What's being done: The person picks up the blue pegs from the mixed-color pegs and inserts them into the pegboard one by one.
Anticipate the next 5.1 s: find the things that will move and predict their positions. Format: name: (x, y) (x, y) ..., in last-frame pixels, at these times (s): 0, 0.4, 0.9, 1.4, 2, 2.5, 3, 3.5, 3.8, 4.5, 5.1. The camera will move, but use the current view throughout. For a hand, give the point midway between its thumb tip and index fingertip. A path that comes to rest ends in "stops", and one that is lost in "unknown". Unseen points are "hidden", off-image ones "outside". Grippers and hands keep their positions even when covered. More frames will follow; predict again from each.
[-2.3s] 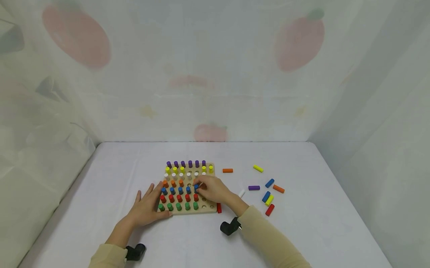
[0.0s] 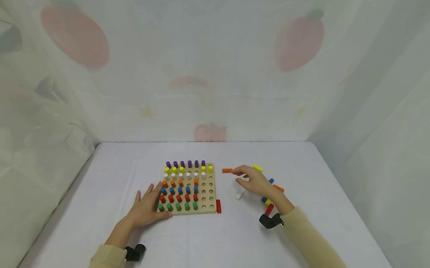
blue peg: (264, 199) (264, 199) (264, 199) (264, 199) (265, 197) (265, 195) (265, 191) (264, 191) (262, 188) (249, 181) (237, 179)
right hand: (229, 178) (238, 181) (248, 187) (257, 192) (259, 197) (258, 195) (258, 194) (258, 192) (256, 190) (243, 184) (230, 181)

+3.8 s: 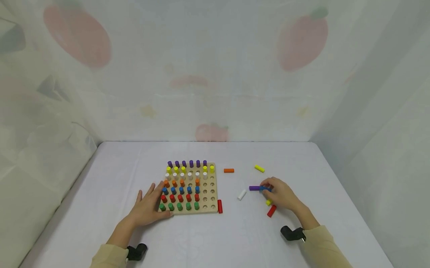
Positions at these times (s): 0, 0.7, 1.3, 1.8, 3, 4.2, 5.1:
blue peg: (264, 188) (251, 182) (239, 179) (228, 180) (207, 187) stops
right hand: (258, 190) (245, 184) (232, 181) (221, 182) (200, 189) (199, 191) (203, 185)

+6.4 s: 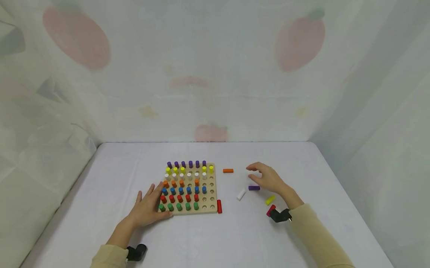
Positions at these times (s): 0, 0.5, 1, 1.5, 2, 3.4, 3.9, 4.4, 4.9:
blue peg: hidden (268, 183) (270, 182) (271, 182) (271, 182) (269, 178) (263, 175) (250, 176) (240, 176)
right hand: (244, 174) (256, 175) (260, 179) (262, 182) (264, 183) (263, 180) (257, 177) (245, 178) (235, 179)

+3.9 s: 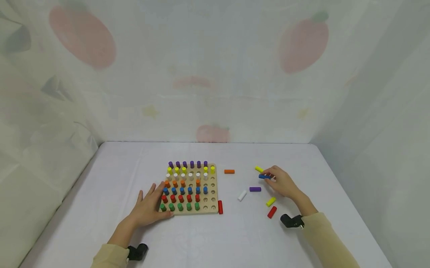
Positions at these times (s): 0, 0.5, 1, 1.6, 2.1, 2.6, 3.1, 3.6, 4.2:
blue peg: (265, 176) (252, 177) (241, 177) (230, 180) (220, 183) (215, 186) (214, 188) stops
right hand: (259, 178) (246, 179) (236, 179) (224, 182) (215, 186) (210, 189) stops

